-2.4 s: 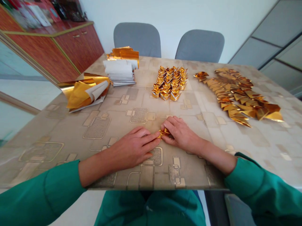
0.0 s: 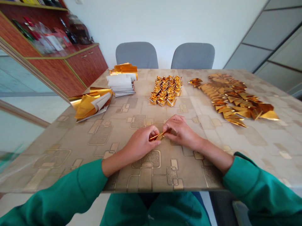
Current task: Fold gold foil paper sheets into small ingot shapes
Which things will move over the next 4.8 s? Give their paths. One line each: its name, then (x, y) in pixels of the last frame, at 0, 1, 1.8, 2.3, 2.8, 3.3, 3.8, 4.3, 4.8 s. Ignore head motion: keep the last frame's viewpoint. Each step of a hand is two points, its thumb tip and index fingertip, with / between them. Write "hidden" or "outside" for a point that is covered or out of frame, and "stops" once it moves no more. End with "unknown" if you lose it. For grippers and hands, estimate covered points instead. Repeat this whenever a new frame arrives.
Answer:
folded gold foil paper: (159, 136) (160, 123) (154, 123) (156, 127) (155, 126) (153, 126) (154, 124) (154, 127) (153, 123)
left hand: (161, 141)/(158, 138) (157, 126)/(157, 126) (154, 124)/(153, 124) (157, 127)/(156, 128) (158, 129)/(156, 128) (155, 127)/(155, 126) (158, 129)/(157, 128) (155, 126)/(154, 126) (158, 129)/(156, 127)
right hand: (165, 133)/(166, 134) (165, 125)/(166, 124) (163, 133)/(158, 127) (162, 136)/(159, 132) (159, 138)/(159, 136) (162, 139)/(156, 140) (158, 132)/(163, 132) (162, 136)/(158, 133) (161, 132)/(164, 134)

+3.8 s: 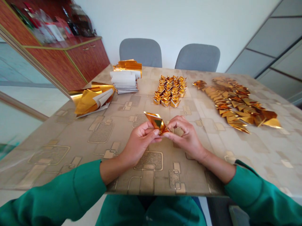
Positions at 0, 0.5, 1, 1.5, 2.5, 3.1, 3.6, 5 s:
left hand: (163, 131)/(161, 129) (160, 127)/(158, 127) (163, 130)/(161, 128) (164, 131)/(164, 128) (165, 134)/(169, 134) (161, 128)/(164, 130) (163, 130)/(165, 132) (161, 129)/(160, 128)
right hand: (163, 134)/(167, 134) (166, 138)/(163, 135) (165, 134)/(168, 136) (165, 131)/(170, 136) (164, 134)/(170, 140) (165, 131)/(170, 135) (165, 131)/(170, 137) (164, 131)/(168, 130)

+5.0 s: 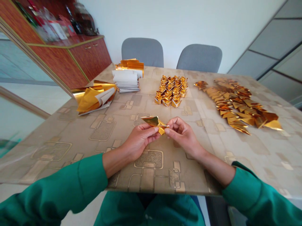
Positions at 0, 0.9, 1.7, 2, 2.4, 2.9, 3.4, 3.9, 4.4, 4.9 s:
left hand: (162, 128)/(161, 127) (161, 127)/(161, 126) (161, 129)/(159, 127) (162, 131)/(160, 127) (161, 129)/(159, 127) (162, 129)/(159, 126) (159, 124)/(155, 122) (160, 126)/(151, 125) (158, 126)/(160, 123) (157, 124)/(154, 125)
right hand: (165, 130)/(169, 129) (162, 131)/(162, 137) (164, 129)/(165, 139) (163, 129)/(168, 137) (162, 131)/(164, 136) (165, 128)/(171, 135) (166, 128)/(168, 130) (167, 127)/(171, 132) (169, 125)/(172, 131) (166, 129)/(167, 124)

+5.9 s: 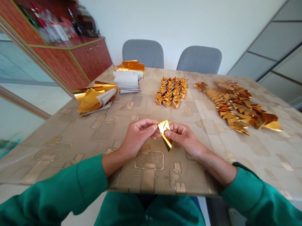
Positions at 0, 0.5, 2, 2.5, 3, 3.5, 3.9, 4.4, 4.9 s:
folded gold foil paper: (165, 132) (165, 133) (164, 134) (165, 133) (161, 129) (160, 130) (160, 130) (161, 129) (162, 126)
right hand: (165, 132)/(168, 136) (165, 132)/(168, 136) (164, 134)/(169, 139) (164, 133)/(169, 137) (168, 133)/(162, 125) (167, 138)/(160, 139) (163, 142)/(158, 143) (165, 137)/(159, 135) (166, 131)/(166, 133)

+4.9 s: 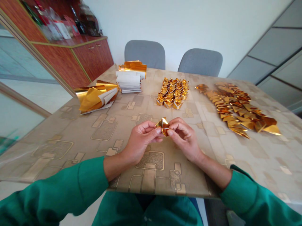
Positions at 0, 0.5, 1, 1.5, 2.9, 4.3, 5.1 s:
right hand: (168, 131)/(167, 134) (169, 129)/(174, 132) (168, 129)/(169, 133) (169, 131)/(171, 136) (166, 132)/(171, 134) (165, 132)/(171, 135) (164, 134)/(173, 139)

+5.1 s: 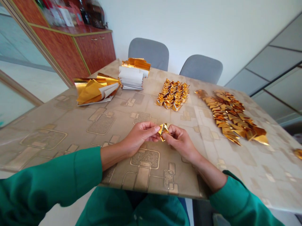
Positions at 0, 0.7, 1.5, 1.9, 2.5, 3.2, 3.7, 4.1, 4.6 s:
folded gold foil paper: (163, 131) (163, 133) (163, 130) (164, 130) (166, 125) (164, 126) (165, 126) (167, 131) (168, 139)
left hand: (163, 129)/(161, 132) (165, 132)/(160, 133) (164, 134)/(160, 132) (164, 133)/(161, 132) (162, 127)/(160, 127) (163, 129)/(160, 131) (163, 129)/(159, 129) (165, 132)/(160, 132) (165, 138)/(161, 139)
right hand: (162, 134)/(170, 139) (163, 136)/(168, 142) (164, 136)/(166, 141) (169, 129)/(174, 137) (172, 125)/(175, 135) (167, 130)/(170, 135) (165, 132)/(169, 136) (176, 125)/(166, 134) (171, 131)/(173, 143)

